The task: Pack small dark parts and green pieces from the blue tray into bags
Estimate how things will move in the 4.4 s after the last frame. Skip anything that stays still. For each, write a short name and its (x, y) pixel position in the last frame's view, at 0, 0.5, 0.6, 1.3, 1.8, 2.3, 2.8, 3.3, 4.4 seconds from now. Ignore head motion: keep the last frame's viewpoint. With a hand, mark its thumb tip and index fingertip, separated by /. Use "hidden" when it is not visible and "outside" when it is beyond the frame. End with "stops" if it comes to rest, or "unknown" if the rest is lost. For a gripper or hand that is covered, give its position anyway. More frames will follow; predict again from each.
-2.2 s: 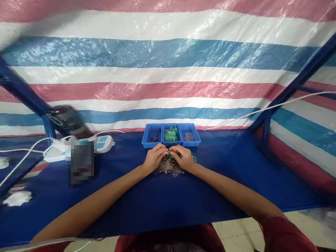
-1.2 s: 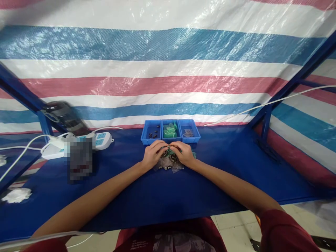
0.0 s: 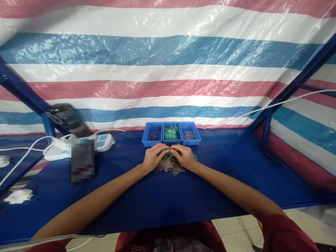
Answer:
small green plastic bag: (170, 151) (170, 151) (169, 151) (170, 150) (170, 151) (171, 151) (173, 147) (167, 132) hidden
left hand: (168, 151)/(169, 149) (167, 150)/(167, 148) (167, 151)/(168, 149) (168, 152)/(166, 149) (164, 148)/(164, 146) (164, 148)/(165, 146) (163, 149)/(165, 148) (160, 147)/(161, 147) (171, 173)/(174, 153)
right hand: (172, 151)/(170, 150) (173, 151)/(170, 151) (173, 150)/(170, 151) (172, 152)/(169, 148) (172, 152)/(170, 152) (171, 151)/(170, 151) (175, 148)/(173, 145) (167, 133)/(163, 128) (178, 169)/(177, 149)

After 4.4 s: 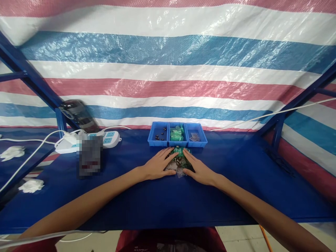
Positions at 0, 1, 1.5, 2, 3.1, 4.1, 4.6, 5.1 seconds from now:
left hand: (176, 174)/(180, 153) (175, 180)/(179, 156) unknown
right hand: (184, 170)/(183, 149) (193, 189)/(190, 167) (200, 176)/(202, 178) (181, 147)/(180, 149) (179, 147)/(177, 146) (180, 147)/(177, 147) (180, 147)/(177, 150) (179, 149)/(176, 150)

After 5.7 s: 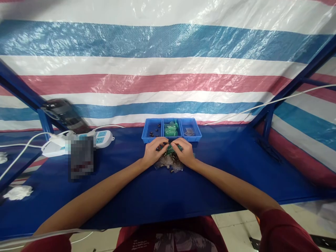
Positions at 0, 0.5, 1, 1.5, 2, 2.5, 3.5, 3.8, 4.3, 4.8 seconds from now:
left hand: (168, 146)/(169, 142) (166, 145)/(168, 142) (165, 144)/(168, 141) (167, 144)/(168, 141) (166, 145)/(168, 141) (168, 145)/(170, 143) (154, 125)/(155, 119) (156, 140)/(157, 139) (156, 148)/(156, 149) (167, 142)/(168, 143)

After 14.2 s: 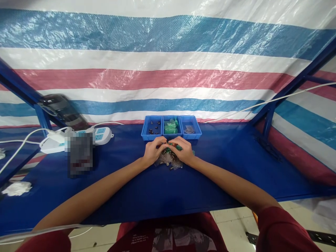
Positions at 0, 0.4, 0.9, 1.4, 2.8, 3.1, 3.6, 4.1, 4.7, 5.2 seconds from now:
left hand: (168, 145)/(166, 141) (168, 144)/(169, 139) (168, 145)/(171, 140) (169, 145)/(170, 141) (160, 146)/(161, 147) (158, 147)/(159, 148) (165, 142)/(165, 142) (167, 143)/(168, 142) stops

